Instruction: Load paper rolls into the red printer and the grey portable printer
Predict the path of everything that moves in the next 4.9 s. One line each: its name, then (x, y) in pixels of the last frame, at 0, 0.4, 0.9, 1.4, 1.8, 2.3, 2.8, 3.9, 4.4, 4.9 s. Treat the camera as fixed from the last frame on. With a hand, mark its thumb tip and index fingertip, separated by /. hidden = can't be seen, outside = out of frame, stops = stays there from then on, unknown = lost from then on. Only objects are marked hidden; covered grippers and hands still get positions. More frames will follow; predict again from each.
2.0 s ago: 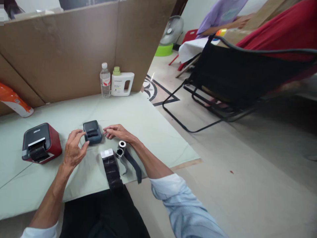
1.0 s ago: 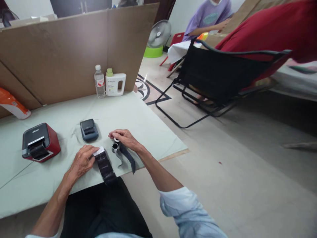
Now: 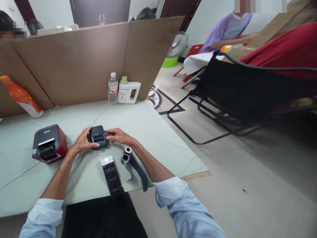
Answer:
left hand: (98, 144)/(92, 126) (95, 139)/(91, 128) (96, 135)/(96, 130) (95, 147)/(91, 134) (94, 147)/(91, 137) (90, 136)/(89, 136) (90, 136)/(89, 133) (91, 135)/(90, 129) (91, 137)/(91, 129) (91, 135)/(93, 126)
right hand: (105, 139)/(102, 134) (105, 143)/(102, 131) (105, 143)/(102, 131) (104, 144)/(101, 131) stops

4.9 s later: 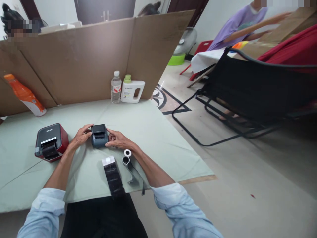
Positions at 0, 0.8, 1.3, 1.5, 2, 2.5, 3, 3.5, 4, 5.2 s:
black paper roll with white end and short tail: hidden (99, 133) (99, 131) (98, 130) (104, 124) (139, 152) (129, 148) (128, 148) (128, 148) hidden
thin black paper roll with hollow core: (126, 161) (126, 161) (126, 161) (126, 161) (126, 161) (126, 161) (126, 161) (126, 161) (129, 157) (105, 151)
left hand: (93, 134)/(95, 126) (91, 133)/(94, 131) (94, 130)/(96, 132) (95, 130)/(97, 131) (100, 127)/(102, 125) (135, 147)/(142, 150) (128, 152)/(137, 142) (121, 151)/(129, 145) (126, 161)/(130, 158) (103, 153)/(104, 154)
right hand: (105, 146)/(103, 129) (103, 139)/(100, 131) (101, 134)/(99, 129) (100, 129)/(98, 129) (110, 124)/(109, 127) (151, 160)/(148, 163) (142, 158)/(137, 154) (140, 164)/(137, 160) (141, 167)/(137, 161) (115, 155)/(108, 156)

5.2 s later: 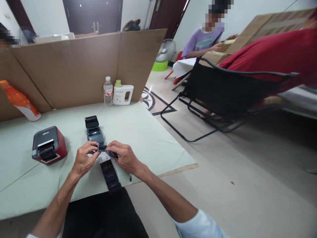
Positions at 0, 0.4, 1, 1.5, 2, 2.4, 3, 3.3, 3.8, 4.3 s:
thin black paper roll with hollow core: (102, 149) (95, 132) (95, 131) (95, 132) (93, 135) (93, 135) (94, 138) hidden hidden hidden
left hand: (99, 151)/(100, 152) (91, 135)/(92, 128) (91, 133)/(93, 129) (92, 134)/(95, 132) (92, 139)/(95, 136) (88, 138)/(94, 131) (89, 130)/(93, 126) (90, 141)/(92, 134) (94, 147)/(91, 134) (93, 147)/(91, 135)
right hand: (111, 152)/(104, 153) (98, 133)/(94, 134) (98, 131)/(95, 131) (100, 131)/(95, 132) (96, 136)/(94, 136) (97, 141)/(98, 142) (97, 144)/(98, 145) (97, 144)/(98, 146) (102, 144)/(98, 132) (101, 145)/(97, 134)

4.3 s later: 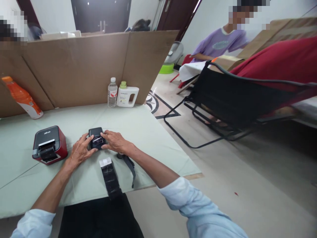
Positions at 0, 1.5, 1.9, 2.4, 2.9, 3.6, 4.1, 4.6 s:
grey portable printer: (97, 138) (96, 138) (110, 132) (119, 133) stops
red printer: (50, 145) (50, 145) (50, 145) (50, 145) (50, 145) (47, 147) (77, 138) (89, 137)
black paper roll with white end and long tail: (48, 153) (48, 153) (48, 153) (48, 153) (48, 153) (45, 153) (76, 145) (90, 145)
left hand: (95, 149)/(93, 136) (93, 149)/(93, 135) (107, 142)/(108, 128) (98, 144)/(103, 137) (96, 164)/(104, 157) (54, 159)/(43, 151) (81, 150)/(72, 139) (92, 151)/(82, 137)
right hand: (102, 148)/(99, 135) (101, 147)/(99, 131) (114, 138)/(113, 125) (133, 140)/(132, 132) (135, 153)/(131, 148) (56, 167)/(56, 147) (84, 158)/(82, 140) (97, 155)/(95, 138)

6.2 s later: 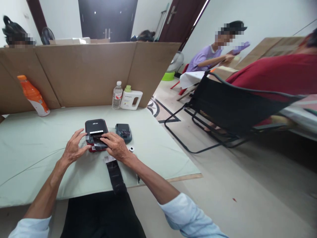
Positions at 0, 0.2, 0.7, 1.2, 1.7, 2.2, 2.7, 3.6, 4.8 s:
black paper roll with white end and long tail: (97, 139) (97, 139) (97, 139) (97, 139) (97, 139) (97, 139) (96, 126) (111, 130) (128, 147)
left hand: (89, 145)/(88, 135) (90, 145)/(89, 135) (91, 144)/(90, 137) (90, 144)/(90, 138) (90, 144)/(89, 138) (90, 143)/(89, 137) (88, 131)/(92, 123) (107, 131)/(111, 129) (123, 151)/(129, 143)
right hand: (106, 145)/(98, 141) (105, 144)/(98, 140) (106, 143)/(99, 140) (106, 146)/(99, 142) (106, 147)/(100, 142) (106, 146)/(99, 142) (103, 123)/(98, 124) (140, 130)/(137, 132) (138, 148)/(134, 144)

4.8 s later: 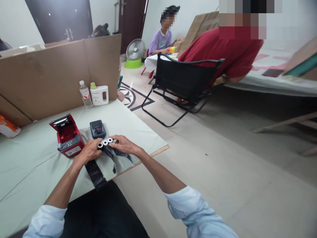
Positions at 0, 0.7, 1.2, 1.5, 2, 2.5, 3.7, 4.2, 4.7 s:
black paper roll with white end and long tail: (100, 146) (94, 153) (94, 153) (94, 153) (94, 153) (94, 153) (94, 153) (94, 153) hidden
wide black paper strip roll with white tab: (95, 173) (94, 172) (95, 172) (97, 172) (86, 171) (70, 157) (69, 145) (67, 143) (66, 141)
left hand: (100, 151)/(104, 142) (83, 161)/(89, 150) (83, 167)/(90, 157) (84, 167)/(91, 158) (75, 165)/(81, 155) (58, 148)/(66, 141) (67, 136)/(66, 137) unknown
right hand: (110, 144)/(108, 142) (107, 150)/(105, 144) (108, 152)/(106, 144) (107, 152)/(105, 145) (92, 163)/(89, 150) (71, 164)/(68, 153) (65, 152)/(64, 150) unknown

